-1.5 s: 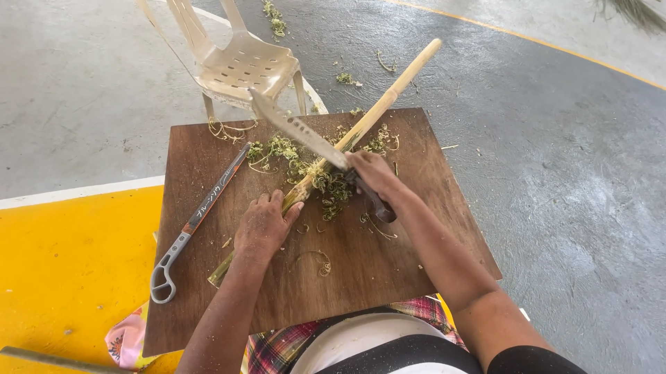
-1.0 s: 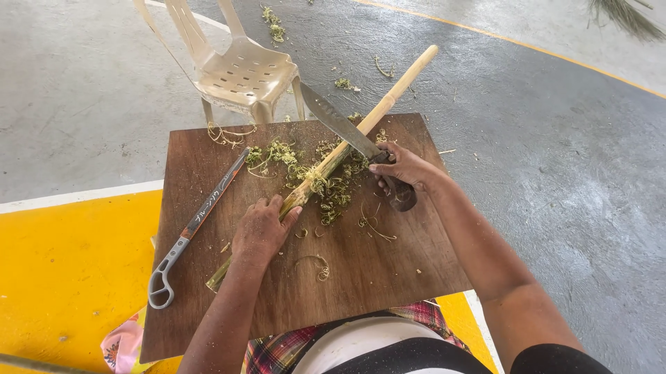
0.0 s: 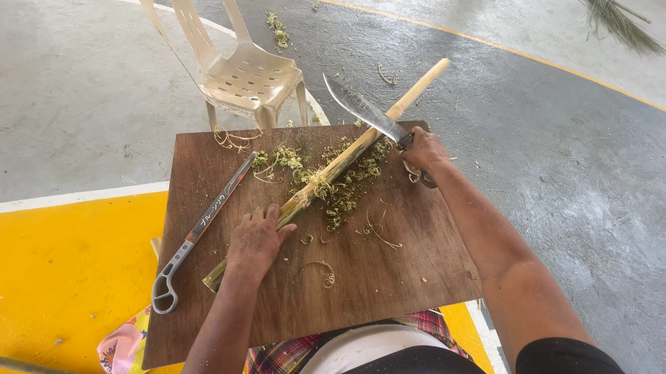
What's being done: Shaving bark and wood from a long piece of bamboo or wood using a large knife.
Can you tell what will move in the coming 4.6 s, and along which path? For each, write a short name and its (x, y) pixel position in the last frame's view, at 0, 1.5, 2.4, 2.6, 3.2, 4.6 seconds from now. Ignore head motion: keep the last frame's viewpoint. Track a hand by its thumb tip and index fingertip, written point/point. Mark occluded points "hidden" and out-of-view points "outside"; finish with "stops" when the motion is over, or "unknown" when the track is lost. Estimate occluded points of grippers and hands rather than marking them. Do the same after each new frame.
large knife with perforated blade: (381, 123) (338, 154) (371, 125) (355, 138) (332, 151) (321, 153)
right hand: (401, 155)/(409, 139) (363, 189)/(370, 167) (391, 146)/(397, 146) (378, 163)/(387, 161) (361, 171)/(367, 168) (347, 177)/(350, 167)

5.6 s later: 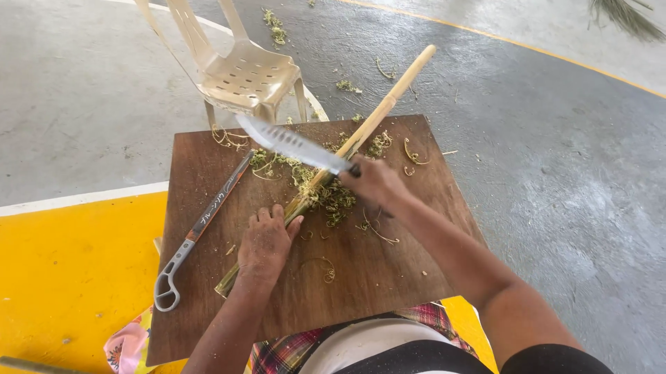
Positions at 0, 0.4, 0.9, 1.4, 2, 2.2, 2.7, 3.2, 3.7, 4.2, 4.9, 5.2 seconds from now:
large knife with perforated blade: (315, 157) (383, 114) (377, 123) (371, 127) (360, 134) (330, 156) (318, 162) (340, 138) (332, 149) (319, 162) (330, 142) (320, 151)
right hand: (344, 180)/(347, 173) (391, 139)/(399, 137) (390, 147)/(395, 146) (385, 151)/(392, 153) (375, 161)/(380, 155) (358, 180)/(365, 172) (346, 187)/(354, 186) (361, 165)/(370, 160) (359, 172)/(361, 172) (349, 186)/(355, 174) (354, 167)/(362, 161) (343, 178)/(349, 168)

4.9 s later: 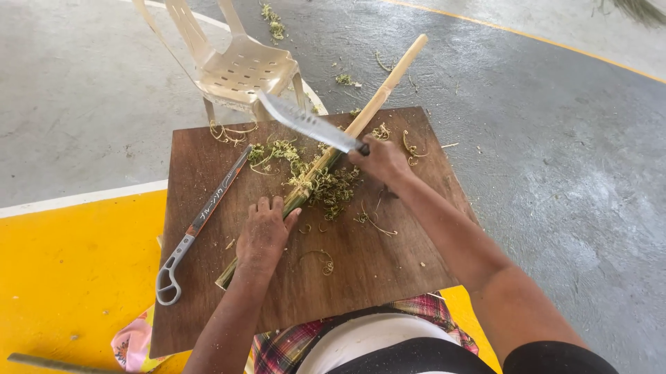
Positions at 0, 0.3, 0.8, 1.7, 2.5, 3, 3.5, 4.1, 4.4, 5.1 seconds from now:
large knife with perforated blade: (328, 134) (317, 144) (308, 156) (377, 106) (308, 156) (310, 153) (378, 110) (350, 133) (342, 133) (361, 139)
left hand: (299, 213)/(279, 206) (301, 213)/(280, 205) (302, 213)/(280, 206) (298, 207)/(281, 213) (296, 205)/(277, 208) (295, 204)/(278, 209) (298, 212)/(279, 210) (299, 214)/(281, 205) (300, 213)/(282, 206) (307, 218)/(287, 184)
right hand: (352, 159)/(360, 153) (341, 170)/(348, 160) (337, 175)/(344, 172) (388, 128)/(398, 128) (339, 177)/(345, 175) (344, 172)/(351, 171) (391, 131)/(400, 128) (369, 155)/(372, 152) (360, 159)/(362, 152) (370, 158)/(378, 163)

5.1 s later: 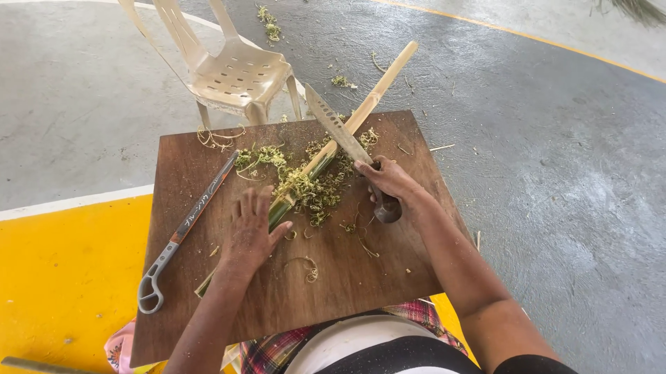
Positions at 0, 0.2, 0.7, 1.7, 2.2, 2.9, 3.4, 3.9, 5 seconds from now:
large knife with perforated blade: (348, 143) (348, 140) (355, 139) (353, 136) (354, 140) (354, 139) (355, 141) (353, 141) (357, 104)
left hand: (291, 225)/(272, 191) (312, 205)/(314, 169) (292, 173)/(293, 169) (300, 184)/(293, 162) (297, 182)/(293, 168) (302, 184)/(300, 173) (303, 186)/(301, 175) (300, 215)/(283, 200) (308, 202)/(290, 190)
right hand: (356, 163)/(366, 167) (356, 165)/(367, 171) (363, 162)/(372, 169) (363, 162)/(372, 169) (366, 165)/(381, 164) (366, 166)/(380, 166) (365, 164)/(374, 173) (364, 163)/(374, 167) (378, 129)/(379, 132)

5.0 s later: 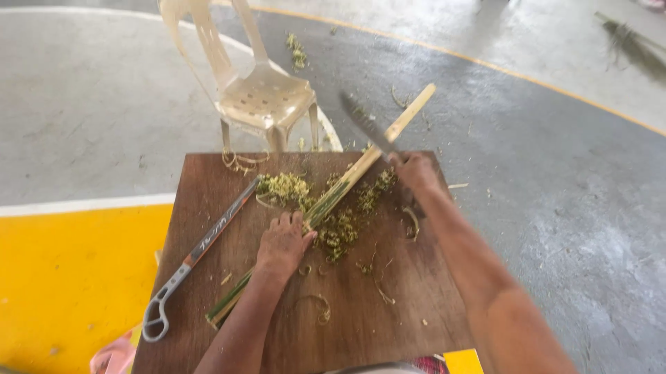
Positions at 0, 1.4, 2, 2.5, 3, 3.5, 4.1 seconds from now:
large knife with perforated blade: (376, 136) (351, 148) (336, 160) (325, 170) (319, 175) (307, 188) (303, 190)
left hand: (316, 232)/(298, 216) (321, 233)/(302, 222) (311, 241)/(303, 221) (317, 236)/(305, 220) (303, 247)/(300, 228) (306, 245)/(300, 227) (313, 239)/(300, 216)
right hand: (395, 163)/(394, 166) (371, 164)/(378, 168) (357, 181)/(363, 185) (347, 191)/(356, 191) (348, 200)/(354, 198) (333, 206)/(345, 207) (335, 210)/(344, 208)

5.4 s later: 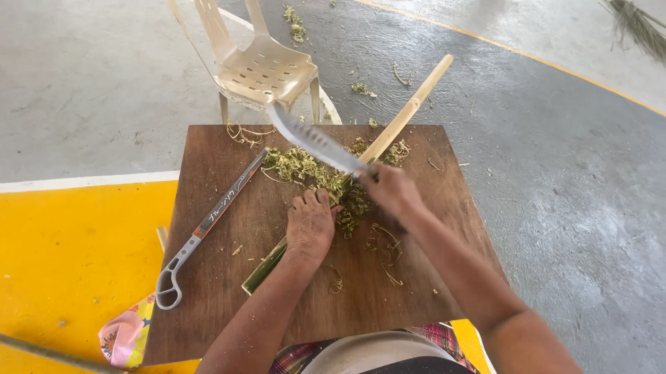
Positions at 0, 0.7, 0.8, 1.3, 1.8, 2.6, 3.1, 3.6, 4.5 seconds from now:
large knife with perforated blade: (337, 157) (335, 155) (381, 129) (365, 129) (354, 144) (365, 133) (332, 158) (349, 147) (343, 148)
right hand: (364, 176)/(369, 172) (368, 172)/(374, 171) (399, 151)/(401, 154) (395, 152)/(396, 151) (379, 167)/(380, 164) (382, 160)/(385, 161) (361, 181)/(365, 178) (371, 168)/(378, 172) (371, 170)/(375, 165)

